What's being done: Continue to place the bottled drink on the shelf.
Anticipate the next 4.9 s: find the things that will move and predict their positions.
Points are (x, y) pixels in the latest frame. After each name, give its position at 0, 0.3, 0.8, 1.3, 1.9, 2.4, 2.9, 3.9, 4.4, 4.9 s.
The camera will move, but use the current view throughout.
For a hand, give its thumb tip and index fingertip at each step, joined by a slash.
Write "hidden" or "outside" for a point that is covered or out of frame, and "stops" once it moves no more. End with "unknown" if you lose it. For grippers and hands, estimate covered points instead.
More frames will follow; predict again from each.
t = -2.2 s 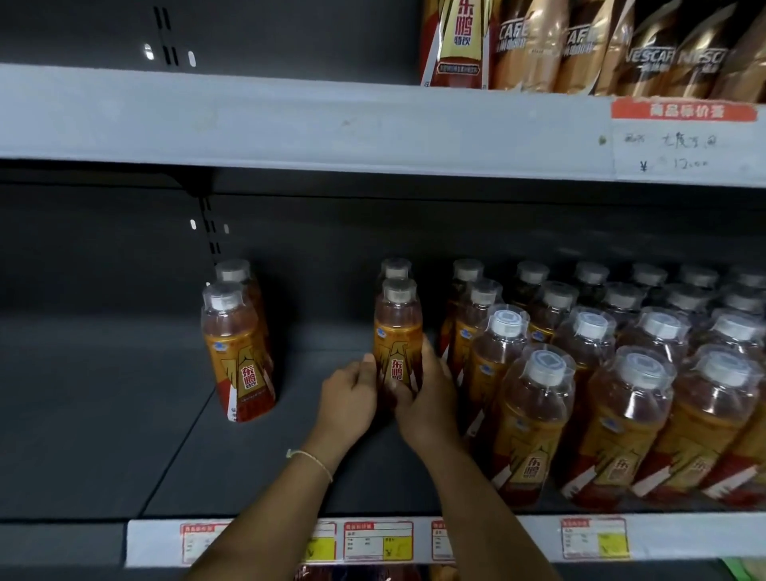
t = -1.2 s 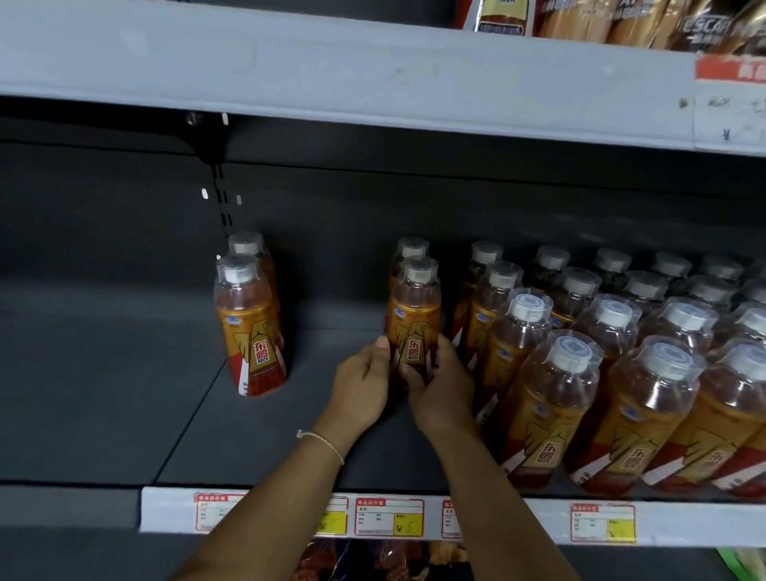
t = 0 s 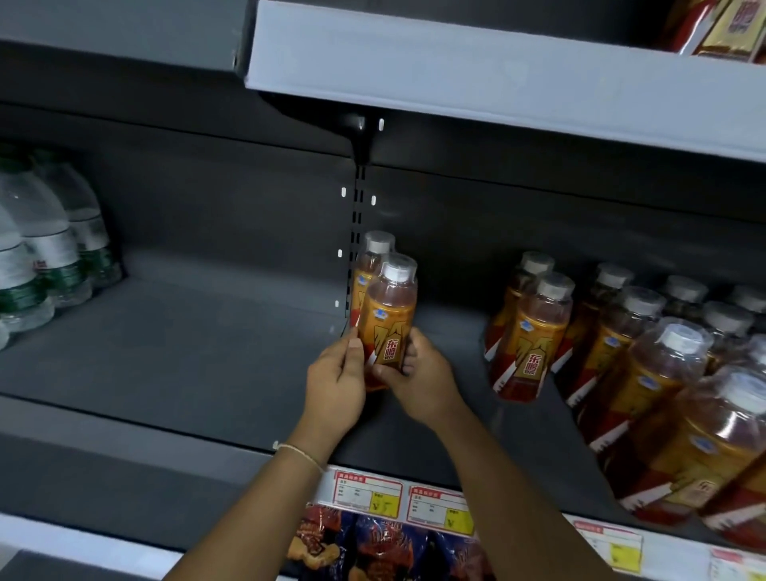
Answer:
orange energy drink bottle: (387, 323) (415, 339) (528, 374) (568, 382) (561, 375) (560, 373) (556, 369) (551, 382) (554, 378) (554, 374)
left hand: (356, 340)/(376, 331) (372, 326)/(404, 340) (485, 357)/(492, 395) (527, 377)/(551, 383) (521, 374)/(557, 377) (516, 374)/(521, 370) (390, 311)/(404, 308) (496, 393)/(521, 393) (501, 417)/(517, 382) (505, 413)/(525, 375)
right hand: (375, 371)/(383, 336) (394, 380)/(412, 347) (490, 418)/(506, 379) (528, 421)/(559, 375) (525, 417)/(549, 377) (528, 414)/(573, 368) (470, 376)/(498, 326) (538, 413)/(572, 376) (534, 431)/(558, 378) (534, 419)/(561, 371)

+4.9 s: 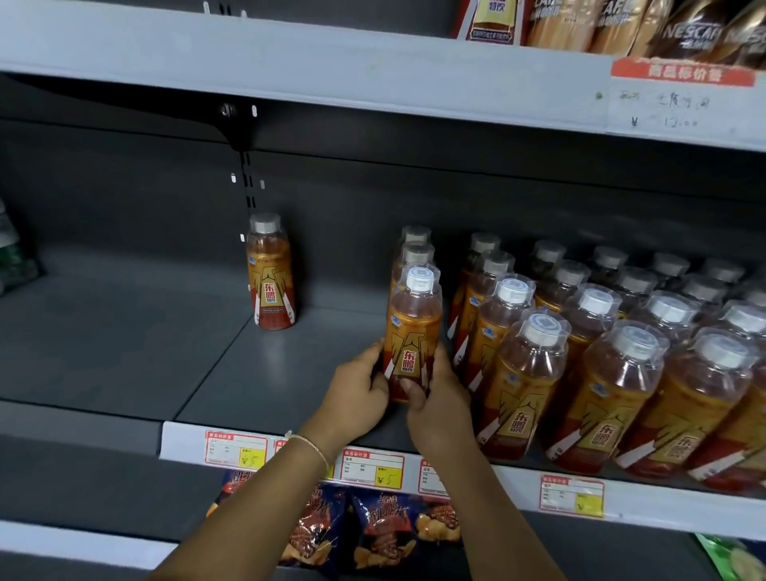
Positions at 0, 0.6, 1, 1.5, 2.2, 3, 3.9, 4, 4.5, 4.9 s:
orange energy drink bottle: (413, 333) (406, 313) stops
orange energy drink bottle: (270, 273) (270, 273) (270, 273) (268, 272) (270, 287) (388, 370) (416, 372) stops
left hand: (379, 373)/(398, 338) (354, 364)/(365, 331) (261, 304)/(271, 282) (231, 277)/(260, 289) (218, 269)/(262, 306) (337, 359)/(356, 391) (376, 314)/(370, 300) (389, 314)/(384, 295) (391, 294)/(426, 305) (392, 299)/(414, 306)
right hand: (406, 377)/(435, 333) (422, 366)/(452, 329) (324, 329)/(336, 298) (270, 308)/(295, 281) (261, 321)/(270, 292) (373, 417)/(411, 362) (381, 423)/(439, 370) (381, 421)/(440, 369) (377, 419)/(439, 364) (378, 419)/(434, 365)

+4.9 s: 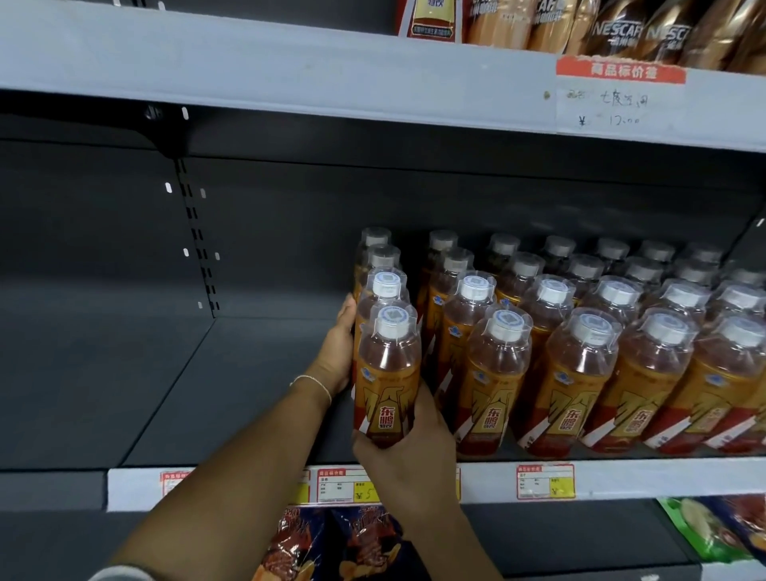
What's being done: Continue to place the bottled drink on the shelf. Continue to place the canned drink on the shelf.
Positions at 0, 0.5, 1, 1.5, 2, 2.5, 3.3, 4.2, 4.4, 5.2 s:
orange energy drink bottle: (379, 300) (395, 299) (398, 300) (402, 293) (402, 293) (402, 293) (402, 293) (402, 293) (402, 293) hidden
orange energy drink bottle: (388, 375) (400, 375) (406, 377) (405, 377) (404, 376) (411, 384) (411, 384) (411, 384) (411, 384) hidden
left hand: (355, 304)/(379, 309) (365, 301)/(380, 306) (362, 300)/(377, 305) (361, 309)/(394, 318) (357, 342)/(387, 345) (377, 358)/(394, 354) (397, 418)/(368, 379) (612, 458)/(627, 449) (741, 464)/(745, 444) outside
right hand: (351, 434)/(404, 369) (363, 432)/(417, 374) (368, 430)/(433, 372) (371, 429)/(438, 371) (386, 439)/(435, 382) (469, 444)/(496, 445) (491, 441)/(519, 460) (633, 459)/(651, 473) outside outside

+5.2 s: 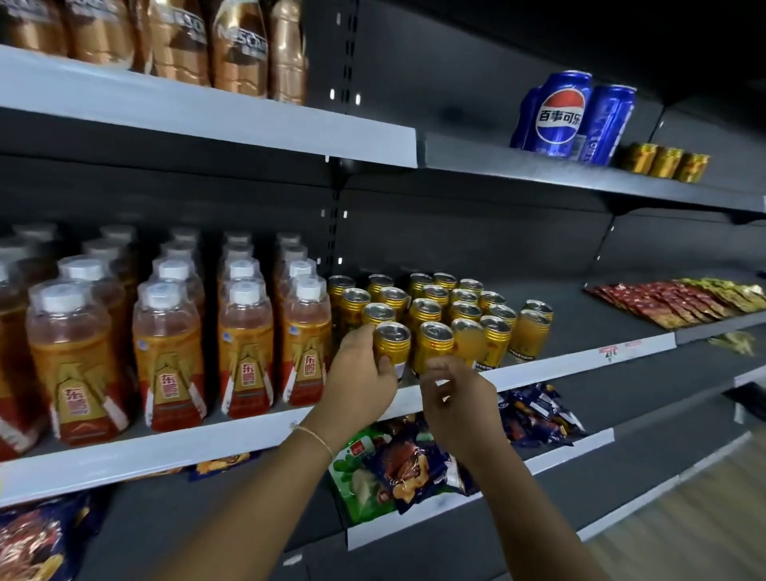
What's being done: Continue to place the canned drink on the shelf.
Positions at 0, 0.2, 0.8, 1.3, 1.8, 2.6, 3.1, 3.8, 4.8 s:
gold drink can: (391, 349) (391, 349) (391, 349) (391, 349) (391, 349) (391, 349) (391, 349) (389, 352) (375, 360)
left hand: (386, 353)/(380, 321) (403, 362)/(375, 316) (352, 301)/(362, 296) (350, 310)/(352, 304) (361, 314)/(356, 309) (352, 343)/(359, 334) (356, 320)/(347, 315) (412, 363)/(382, 338) (399, 370)/(372, 339)
right hand: (424, 376)/(421, 371) (433, 337)/(428, 340) (362, 274)/(358, 275) (325, 288)/(340, 281) (335, 291)/(346, 285) (350, 306)/(352, 288) (353, 309)/(353, 286) (364, 322)/(370, 308) (351, 316)/(377, 307)

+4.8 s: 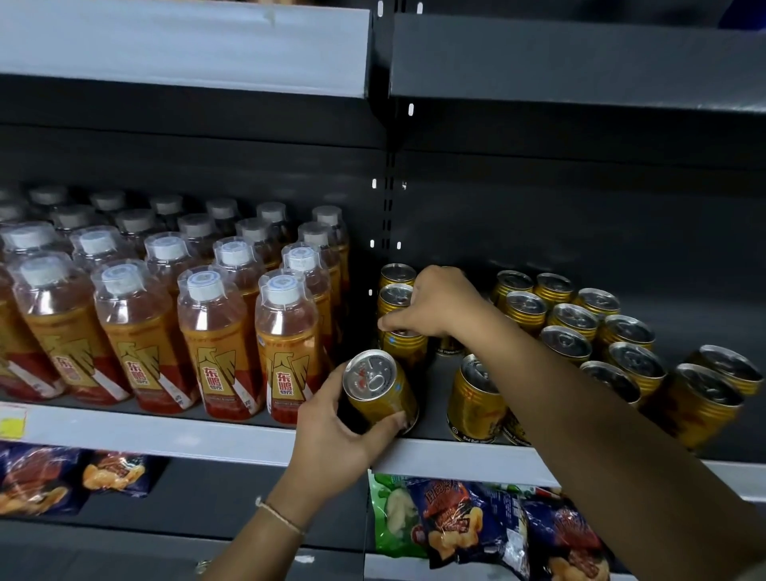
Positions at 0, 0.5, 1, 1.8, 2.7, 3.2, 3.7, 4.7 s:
gold drink can: (381, 392) (392, 389) (399, 384) (403, 391) (400, 387) (396, 380) (396, 401) (396, 401)
gold drink can: (405, 341) (399, 335) (388, 335) (386, 333) (386, 333) (386, 333) hidden hidden
left hand: (405, 418)/(378, 364) (412, 420)/(378, 368) (415, 414)/(385, 358) (410, 416)/(376, 361) (417, 414)/(384, 358) (413, 403)/(353, 331) (414, 326)/(421, 303) (418, 314)/(412, 293)
right hand: (375, 322)/(419, 315) (376, 337)/(416, 336) (366, 323)/(418, 332) (367, 373)/(413, 358) (391, 397)/(393, 347) (416, 359)/(419, 347) (430, 305)/(458, 304) (426, 284)/(448, 272)

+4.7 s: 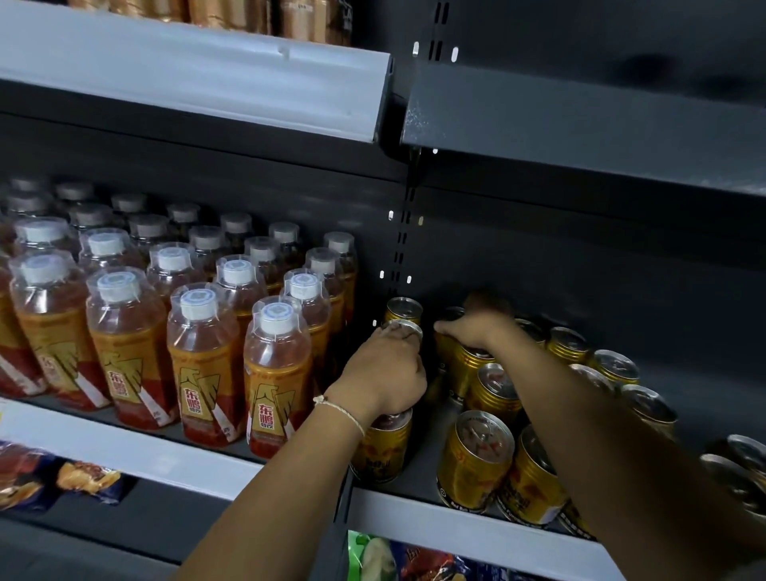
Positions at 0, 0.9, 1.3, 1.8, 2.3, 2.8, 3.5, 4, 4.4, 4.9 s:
gold drink can: (469, 368) (469, 368) (469, 368) (469, 368) (469, 368) (461, 366) (452, 365) (445, 362) stops
left hand: (418, 357)/(415, 332) (421, 357)/(420, 324) (420, 357)/(417, 325) (416, 354)/(409, 336) (418, 354)/(413, 326) (414, 360)/(411, 341) (413, 360)/(411, 342) (412, 360)/(414, 333) (413, 360)/(417, 328) (417, 351)/(417, 352)
right hand: (433, 322)/(458, 312) (427, 325)/(447, 314) (435, 329)/(449, 299) (429, 324)/(449, 305) (428, 317)/(455, 298) (450, 352)/(468, 329) (441, 361)/(458, 324) (442, 364)/(447, 319) (430, 350)/(450, 318) (484, 382)/(477, 351)

